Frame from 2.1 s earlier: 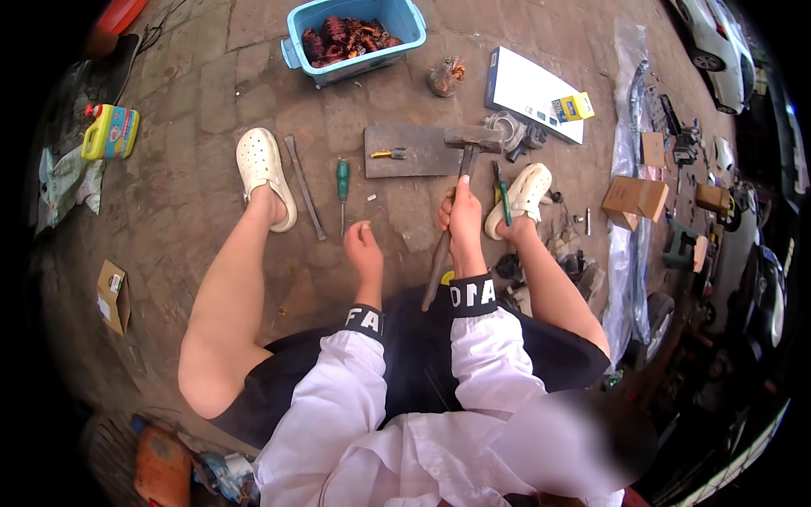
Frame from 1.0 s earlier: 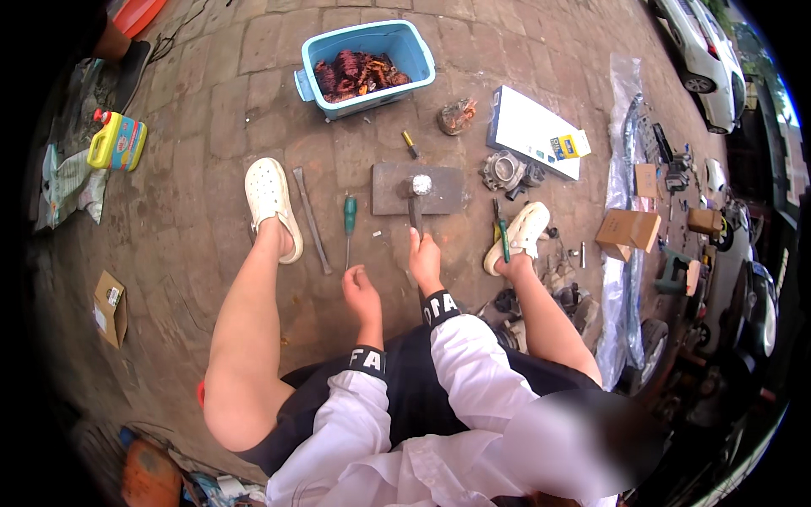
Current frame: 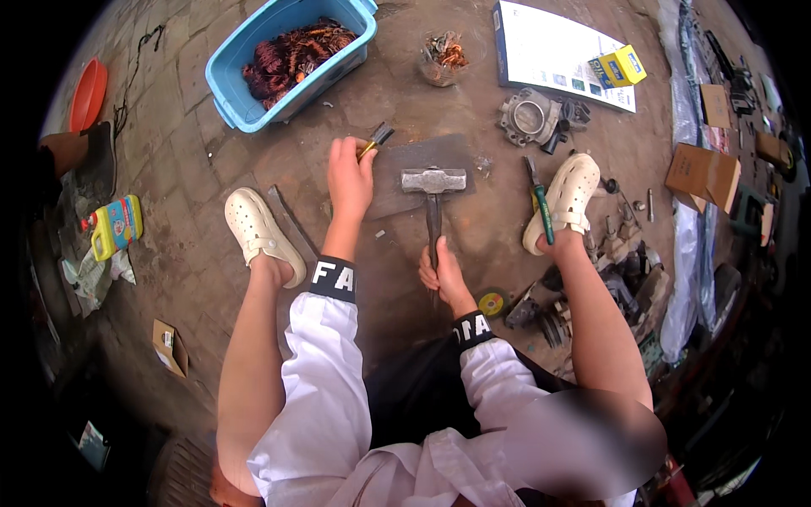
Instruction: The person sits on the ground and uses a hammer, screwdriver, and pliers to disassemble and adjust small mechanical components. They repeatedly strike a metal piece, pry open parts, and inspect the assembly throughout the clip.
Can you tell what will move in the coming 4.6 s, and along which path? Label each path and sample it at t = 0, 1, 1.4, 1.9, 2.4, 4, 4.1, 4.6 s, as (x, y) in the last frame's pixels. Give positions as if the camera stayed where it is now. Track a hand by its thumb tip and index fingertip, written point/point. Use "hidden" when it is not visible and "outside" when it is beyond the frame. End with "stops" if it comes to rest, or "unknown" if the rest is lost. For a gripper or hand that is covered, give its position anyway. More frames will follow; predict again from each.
sledge hammer with dark handle: (433, 209) (651, 249) (556, 216) (511, 198) (546, 220) (447, 204) (446, 205) (454, 198)
small metal part with brass stem: (376, 139) (388, 172) (394, 176) (386, 187) (386, 187) (381, 142) (383, 152) (385, 182)
left hand: (374, 152)/(365, 149) (396, 177)/(384, 169) (385, 175)/(383, 172) (360, 214)/(349, 208) (357, 282)/(355, 276) (361, 151)/(358, 143) (368, 163)/(364, 156) (375, 203)/(364, 188)
right hand: (443, 235)/(428, 264) (594, 344)/(535, 307) (537, 286)/(505, 284) (502, 252)/(484, 275) (494, 275)/(491, 253) (446, 235)/(450, 252) (446, 235)/(450, 253) (458, 232)/(460, 251)

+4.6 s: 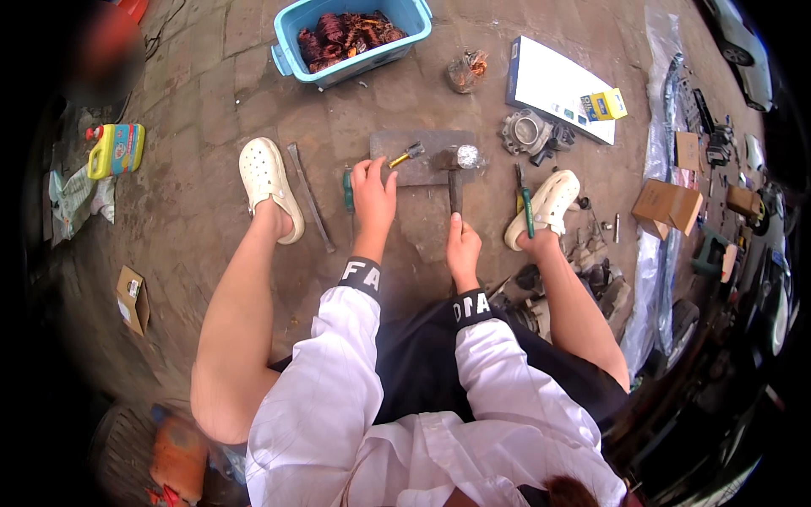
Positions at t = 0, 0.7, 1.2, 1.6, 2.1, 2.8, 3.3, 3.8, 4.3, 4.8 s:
sledge hammer with dark handle: (456, 185) (639, 221) (634, 252) (593, 216) (527, 160) (521, 131) (544, 86) (459, 115) (433, 154) (580, 124)
left hand: (389, 175)/(383, 160) (379, 194)/(374, 196) outside (355, 409)/(351, 382) (315, 397)/(299, 375) (314, 406)/(279, 362) (323, 395)/(296, 352) (314, 376)/(288, 333) (312, 376)/(277, 336) (314, 386)/(285, 344)
right hand: (456, 214)/(453, 234) (600, 281)/(556, 286) (601, 289)/(564, 294) (568, 262)/(540, 275) (504, 201)/(493, 204) (489, 171)/(481, 185) (528, 143)/(512, 170) (470, 149)/(476, 172) (444, 179)/(458, 191) (527, 164)/(517, 169)

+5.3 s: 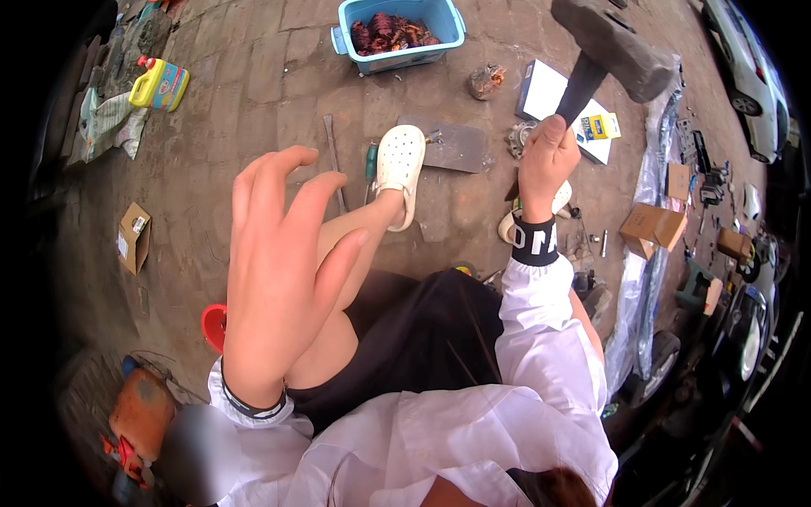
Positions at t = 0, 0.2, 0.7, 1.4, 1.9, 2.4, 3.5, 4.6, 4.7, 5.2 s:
sledge hammer with dark handle: (585, 79) (502, 136) (648, 85) (652, 108) (579, 71) (482, 137) (450, 189) stops
small metal part with brass stem: (433, 136) (433, 136) (433, 136) (433, 136) (433, 136) (433, 136) (433, 135) (417, 475) (422, 478) (446, 458)
left hand: (341, 238)/(332, 184) (347, 240)/(344, 185) (342, 237)/(329, 185) (335, 243)/(322, 184) (334, 216)/(314, 166) (343, 198)/(320, 153) (355, 208)/(342, 172) (405, 407)/(392, 364) (410, 414)/(397, 378) (419, 407)/(415, 365)
right hand: (550, 120)/(533, 139) (483, 165)/(485, 175) (587, 117)/(559, 137) (587, 129)/(554, 143) (563, 113)/(544, 140) (475, 163)/(469, 186) (420, 144)/(429, 152) (462, 410)/(455, 370) (458, 412)/(446, 380) (465, 400)/(454, 380)

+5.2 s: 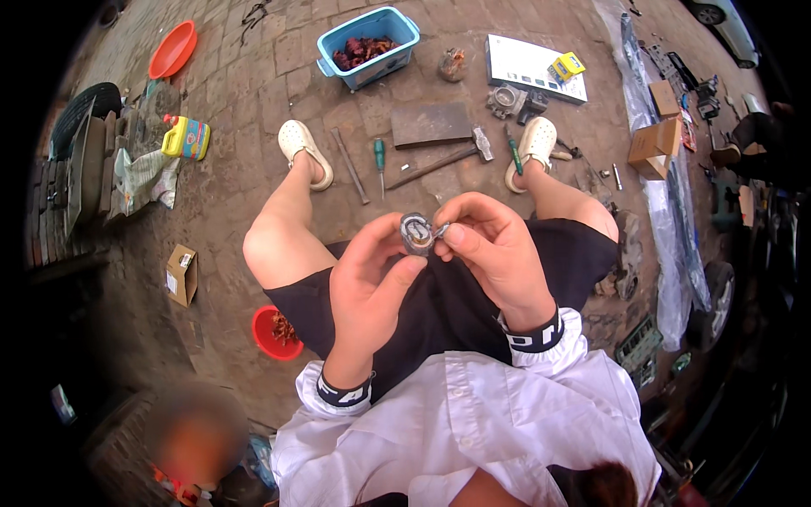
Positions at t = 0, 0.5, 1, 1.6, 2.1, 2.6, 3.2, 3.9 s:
small metal part with brass stem: (417, 233) (342, 198) (322, 165) (285, 224) (333, 243) (340, 251) (373, 211) (397, 168)
small broken metal fragment: (442, 229) (426, 165) hidden hidden hidden hidden hidden hidden
left hand: (420, 262)/(405, 216) (386, 231)/(379, 197) (374, 209)/(355, 188) (372, 238)/(351, 225) (393, 248)/(398, 223) (392, 243)/(407, 232) (406, 229)/(404, 204) (401, 209)/(397, 185)
right hand: (451, 229)/(439, 217) (430, 163)/(422, 159) (429, 139)/(441, 124) (410, 336)/(381, 252) (410, 263)/(409, 214) (407, 264)/(411, 220) (415, 227)/(407, 212) (412, 204)/(409, 193)

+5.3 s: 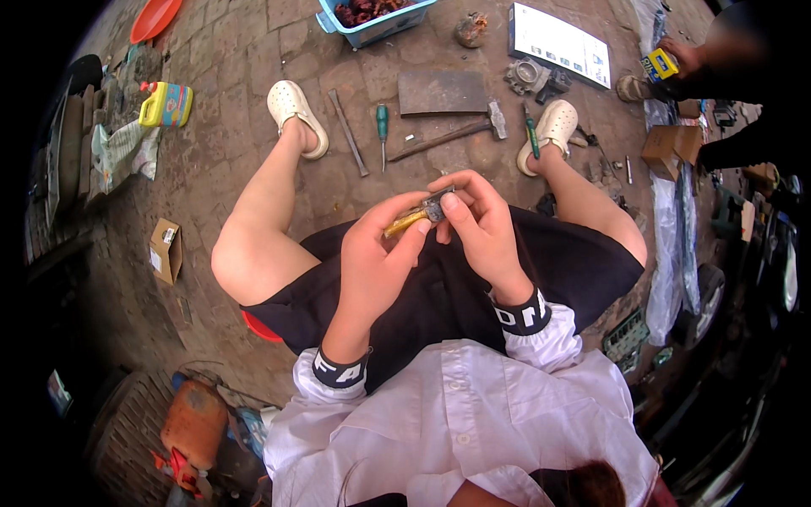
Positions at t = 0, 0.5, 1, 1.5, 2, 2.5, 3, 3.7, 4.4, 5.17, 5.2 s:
small metal part with brass stem: (424, 212) (293, 128) (346, 204) (315, 62) (397, 113) (414, 123) (413, 122) (418, 125) stops
green-handled screwdriver: (383, 132) (383, 132) (393, 133) (412, 110) (464, 130) (447, 125) (434, 111) (439, 104) (434, 108) (459, 115) (457, 115)
left hand: (419, 222)/(424, 202) (293, 115)/(308, 121) (375, 168)/(358, 152) (313, 50)/(323, 58) (393, 102)/(391, 107) (405, 117)/(403, 122) (406, 115)/(400, 122) (412, 122)/(407, 125) (405, 118)/(429, 130) stops
right hand: (439, 201)/(436, 188) (392, 132)/(404, 132) (382, 127)/(402, 121) (436, 119)/(432, 112) (468, 135)/(475, 123) (449, 129)/(454, 124) (440, 113)/(448, 115) (444, 104)/(453, 105) (436, 114)/(447, 112) (468, 116)/(470, 120) (467, 117)/(469, 120)

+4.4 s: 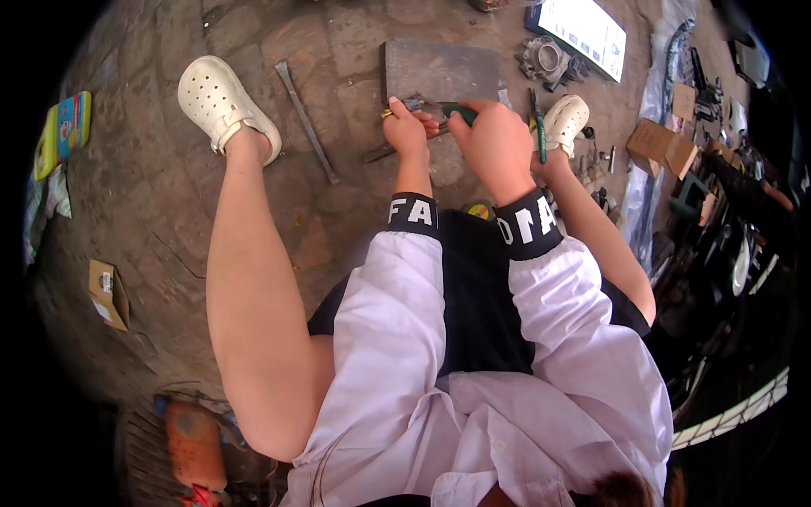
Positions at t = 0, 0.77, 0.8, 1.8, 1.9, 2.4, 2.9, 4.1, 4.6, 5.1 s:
small metal part with brass stem: (407, 106) (407, 105) (407, 107) (411, 104) (413, 107) (408, 107) (407, 109) (373, 105) (328, 44) (538, 457)
green-handled screwdriver: (454, 110) (477, 115) (476, 116) (469, 121) (470, 121) (466, 121) (466, 122) (466, 133) (414, 149) (555, 400)
left hand: (391, 96)/(421, 113) (391, 98)/(418, 106) (390, 99)/(417, 107) (398, 97)/(418, 106) (401, 102)/(419, 106) (401, 104)/(416, 107) (414, 102)/(417, 110) (367, 95)/(374, 101) (327, 37)/(344, 37) (525, 500)/(567, 414)
right hand: (456, 119)/(467, 115) (490, 120)/(486, 119) (491, 122)/(487, 120) (478, 126)/(483, 118) (479, 127)/(485, 119) (475, 127)/(482, 118) (471, 129)/(480, 122) (472, 140)/(478, 137) (416, 165)/(425, 152) (607, 387)/(572, 369)

